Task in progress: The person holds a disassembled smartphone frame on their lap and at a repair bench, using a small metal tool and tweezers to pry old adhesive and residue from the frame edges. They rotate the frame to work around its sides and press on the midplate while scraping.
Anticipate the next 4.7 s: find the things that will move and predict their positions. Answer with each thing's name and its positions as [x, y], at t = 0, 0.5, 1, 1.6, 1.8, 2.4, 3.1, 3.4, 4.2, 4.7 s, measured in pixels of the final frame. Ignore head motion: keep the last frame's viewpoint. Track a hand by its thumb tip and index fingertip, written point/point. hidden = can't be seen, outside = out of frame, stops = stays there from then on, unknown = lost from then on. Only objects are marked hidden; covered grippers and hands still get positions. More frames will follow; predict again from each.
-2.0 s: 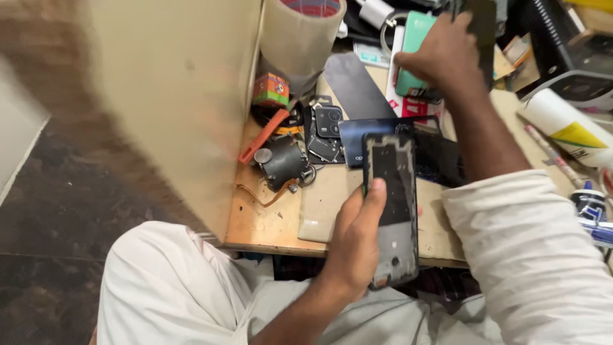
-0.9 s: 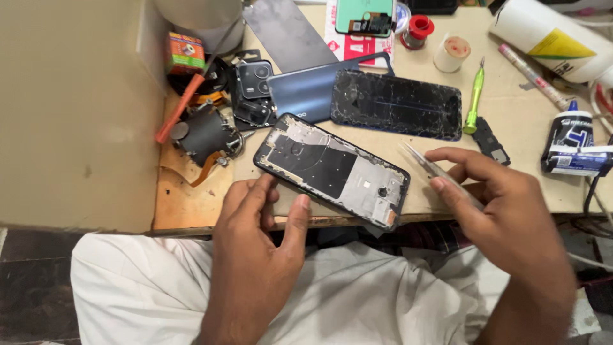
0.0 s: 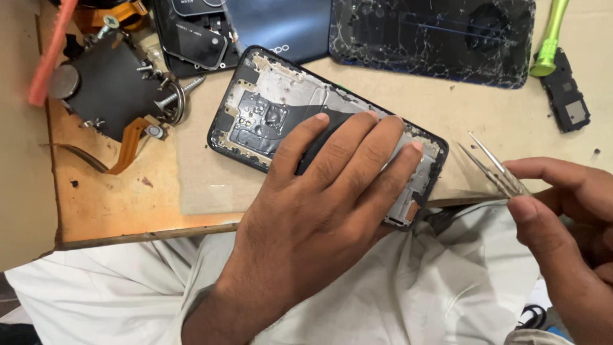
disassembled smartphone frame: [328, 139] [316, 154] [325, 165] [329, 164] [331, 164] [327, 159] [331, 151] stops
metal tweezers: [508, 182] [484, 200] [474, 210] [484, 214] [462, 207] [493, 199] [478, 215] [463, 213] [459, 190] [455, 187]
left hand: [392, 203]/[409, 149] [424, 237]/[395, 150] [432, 210]/[401, 149] [439, 207]/[406, 146] [438, 208]/[404, 147] [441, 211]/[406, 135] [434, 122]/[432, 125] [412, 115]/[426, 113] [419, 104]/[437, 98] [437, 82]/[440, 80]
right hand: [514, 205]/[513, 170] [488, 218]/[492, 179] [473, 230]/[489, 188] [480, 236]/[499, 194] [466, 226]/[471, 194] [496, 208]/[500, 186] [458, 227]/[487, 187] [456, 234]/[473, 186] [450, 201]/[460, 167] [446, 194]/[458, 158]

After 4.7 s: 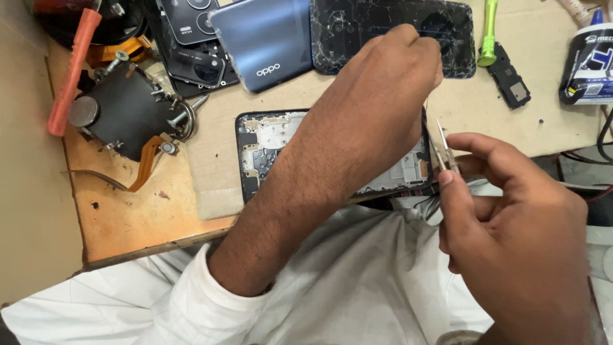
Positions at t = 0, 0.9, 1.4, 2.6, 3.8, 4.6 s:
metal tweezers: [449, 167] [444, 163] [439, 158] [450, 181] [453, 159] [449, 175]
left hand: [419, 79]/[422, 77] [413, 53]/[407, 53] [405, 150]/[404, 65] [406, 168]/[410, 84] [409, 166]/[414, 75] [405, 167]/[413, 83]
right hand: [442, 174]/[447, 142] [438, 172]/[442, 143] [433, 164]/[440, 134] [443, 194]/[448, 152] [456, 174]/[448, 139] [441, 190]/[448, 150]

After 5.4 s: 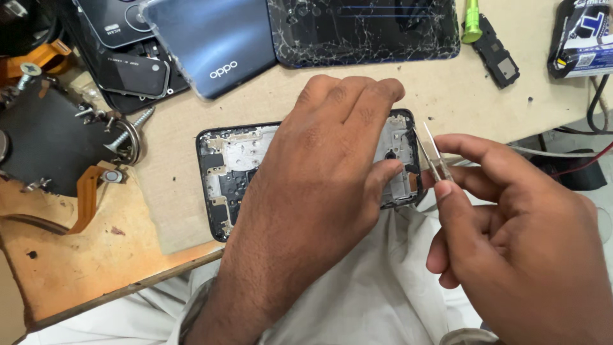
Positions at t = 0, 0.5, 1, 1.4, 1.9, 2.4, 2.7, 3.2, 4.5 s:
metal tweezers: [443, 175] [442, 175] [440, 167] [439, 164] [442, 159] [442, 156] [454, 143] [453, 118] [474, 140]
left hand: [399, 172]/[396, 86] [400, 176]/[395, 86] [399, 175]/[398, 86] [399, 174]/[396, 81] [400, 172]/[398, 79] [402, 171]/[401, 73] [403, 172]/[397, 63] [405, 175]/[384, 28] [413, 91]/[401, 90]
right hand: [438, 189]/[433, 145] [439, 191]/[440, 146] [434, 186]/[438, 141] [434, 180]/[439, 137] [438, 176]/[434, 132] [441, 174]/[428, 128] [461, 154]/[431, 116] [466, 126]/[430, 105] [455, 147]/[452, 117]

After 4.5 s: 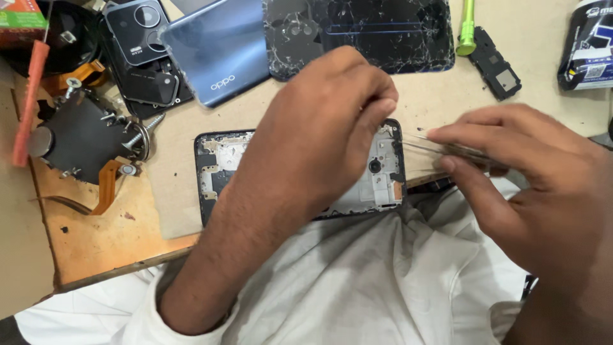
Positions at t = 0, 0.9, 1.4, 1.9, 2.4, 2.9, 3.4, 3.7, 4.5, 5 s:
disassembled smartphone frame: [301, 174] [303, 172] [303, 172] [304, 172] [305, 173] [296, 120] [323, 149] [318, 157] [322, 169] [321, 168]
metal tweezers: [460, 152] [446, 131] [472, 117] [444, 123] [482, 115] [465, 154] [452, 185] [445, 201] [449, 188] [444, 187]
left hand: [390, 104]/[380, 102] [337, 132]/[328, 117] [340, 133]/[330, 116] [341, 134]/[334, 119] [405, 143]/[402, 133] [408, 90]/[402, 81] [404, 125]/[406, 122] [392, 124]/[393, 125] [390, 89]/[376, 89] [392, 80]/[378, 80]
right hand: [443, 159]/[437, 129] [464, 144]/[442, 125] [477, 121]/[465, 114] [462, 128]/[437, 116] [483, 127]/[477, 117] unknown

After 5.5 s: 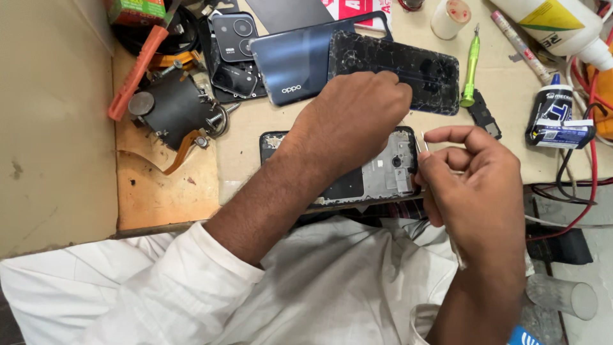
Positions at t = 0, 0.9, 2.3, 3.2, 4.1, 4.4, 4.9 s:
metal tweezers: [434, 187] [454, 186] [459, 150] [451, 145] [452, 140] stops
left hand: [385, 112]/[388, 108] [389, 99]/[390, 92] [404, 86]/[392, 80] [409, 79]/[390, 76] [385, 83]/[387, 73] [385, 84]/[387, 76] [384, 83]/[384, 80]
right hand: [424, 157]/[427, 141] [430, 149]/[424, 134] [445, 151]/[438, 133] [444, 150]/[440, 136] [448, 140]/[436, 134] [441, 150]/[440, 134] [430, 146]/[433, 133]

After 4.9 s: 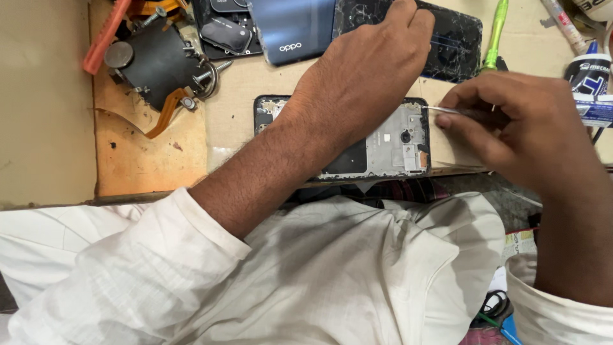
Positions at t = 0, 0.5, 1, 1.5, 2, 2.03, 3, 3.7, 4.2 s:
metal tweezers: [469, 114] [496, 100] [473, 116] [473, 110] [473, 126] [473, 126] [470, 131] stops
left hand: [396, 47]/[396, 42] [402, 45]/[400, 34] [384, 52]/[398, 36] [388, 60]/[397, 50] [412, 33]/[411, 19] [411, 38]/[405, 24] [401, 155]/[378, 102] [400, 156]/[379, 101] [407, 162]/[377, 105]
right hand: [443, 120]/[447, 106] [461, 106]/[465, 91] [444, 120]/[453, 107] [462, 104]/[455, 101] [451, 119]/[454, 106] [451, 119]/[455, 106] [446, 119]/[455, 112] [445, 125]/[448, 117] [447, 128]/[450, 111]

